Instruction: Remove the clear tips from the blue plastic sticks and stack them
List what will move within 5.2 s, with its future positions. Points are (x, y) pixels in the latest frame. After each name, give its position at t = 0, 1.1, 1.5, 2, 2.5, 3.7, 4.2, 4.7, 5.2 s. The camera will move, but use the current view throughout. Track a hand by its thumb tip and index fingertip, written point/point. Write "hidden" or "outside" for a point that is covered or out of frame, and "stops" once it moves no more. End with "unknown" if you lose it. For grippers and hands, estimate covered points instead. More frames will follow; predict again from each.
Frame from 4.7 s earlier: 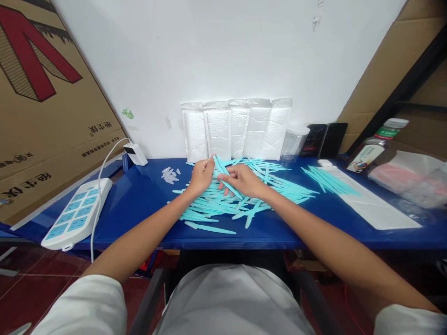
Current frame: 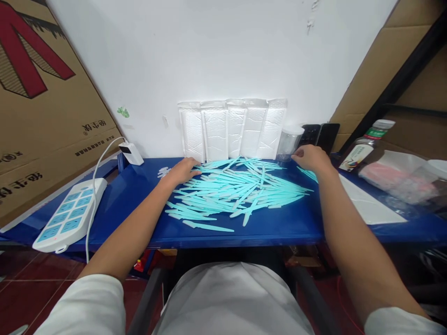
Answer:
bunch of blue plastic sticks: hidden hidden hidden hidden hidden (232, 164) (233, 161) (232, 163) (228, 172)
left hand: (202, 172)/(202, 167) (202, 168)/(202, 168) (205, 168)/(203, 170) (212, 174)/(205, 176) (209, 169)/(201, 167) (230, 171)/(220, 178) (228, 167)/(218, 176) (224, 164)/(213, 174) (230, 176)/(223, 179)
right hand: (293, 158)/(294, 157) (284, 158)/(285, 159) (282, 159)/(283, 160) (282, 160)/(282, 160) (282, 159)/(282, 160) (231, 165)/(235, 166) (233, 162)/(238, 169) (242, 157)/(243, 157) (225, 190)/(231, 182)

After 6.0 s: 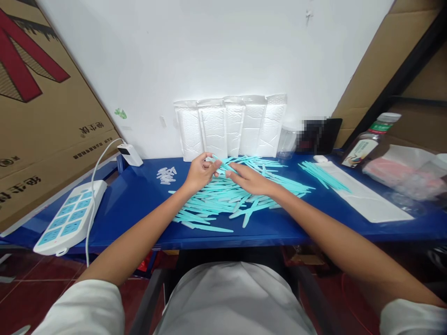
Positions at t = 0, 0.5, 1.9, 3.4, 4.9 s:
bunch of blue plastic sticks: (225, 168) (225, 169) (227, 180) (227, 185) (229, 192)
left hand: (224, 161)/(217, 163) (217, 157)/(213, 172) (220, 157)/(214, 174) (224, 161)/(217, 176) (225, 164)/(213, 183)
right hand: (225, 173)/(230, 179) (226, 169)/(232, 182) (225, 171)/(229, 185) (225, 172)/(228, 187) (220, 188)/(228, 199)

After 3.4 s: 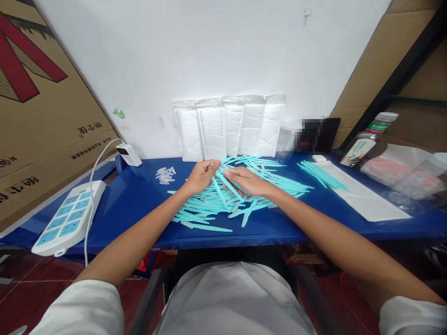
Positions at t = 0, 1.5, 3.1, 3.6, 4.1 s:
bunch of blue plastic sticks: (226, 184) (228, 191) (281, 151) (317, 160) (314, 171)
left hand: (223, 161)/(216, 175) (224, 163)/(212, 183) (209, 154)/(197, 172) stops
right hand: (224, 171)/(227, 187) (219, 188)/(227, 198) (280, 157)/(288, 162) (308, 164)/(318, 167) (304, 149)/(308, 153)

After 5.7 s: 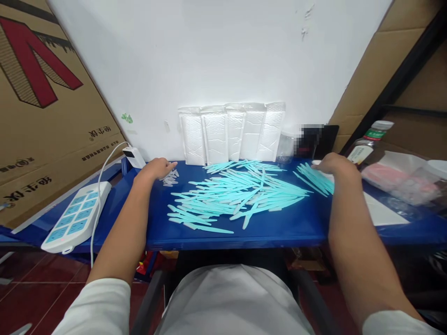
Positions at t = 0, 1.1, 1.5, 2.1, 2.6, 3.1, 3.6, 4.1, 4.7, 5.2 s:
bunch of blue plastic sticks: hidden (263, 168) (265, 167) (240, 171) (231, 175) (231, 173) (233, 172) (242, 163) (238, 175) (295, 157)
blue plastic stick: hidden hidden hidden hidden (227, 182) (224, 193) (223, 194) (213, 188) (217, 204) (214, 183)
left hand: (178, 165)/(168, 175) (187, 159)/(182, 168) (193, 163)/(187, 171) (216, 165)/(214, 175) (220, 164)/(209, 177) (220, 163)/(212, 178) (223, 162)/(212, 175) (211, 157)/(201, 171) (227, 172)/(214, 184) (208, 155)/(200, 171)

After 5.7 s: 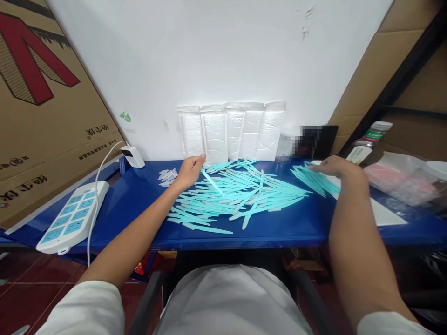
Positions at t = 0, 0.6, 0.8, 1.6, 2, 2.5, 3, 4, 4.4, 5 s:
blue plastic stick: (213, 182) (225, 191) (225, 191) (224, 195) (229, 202) (236, 198) hidden hidden hidden hidden
blue plastic stick: hidden (229, 171) (227, 172) (230, 181) (232, 187) (232, 184) (228, 183) (225, 179) (225, 178) (228, 181)
left hand: (206, 154)/(197, 170) (218, 161)/(207, 176) (218, 161)/(207, 176) (221, 164)/(209, 177) (225, 166)/(212, 179) (224, 164)/(210, 175) (223, 165)/(209, 177) (220, 164)/(205, 177) (217, 162)/(204, 176) (215, 160)/(202, 176)
right hand: (309, 170)/(320, 173) (234, 171)/(232, 180) (233, 174)/(236, 184) (223, 188)/(229, 195) (220, 196)/(228, 205) (223, 191)/(232, 197) (225, 186)/(230, 196) (226, 181)/(237, 191) (227, 178)/(233, 190) (227, 183)/(229, 190)

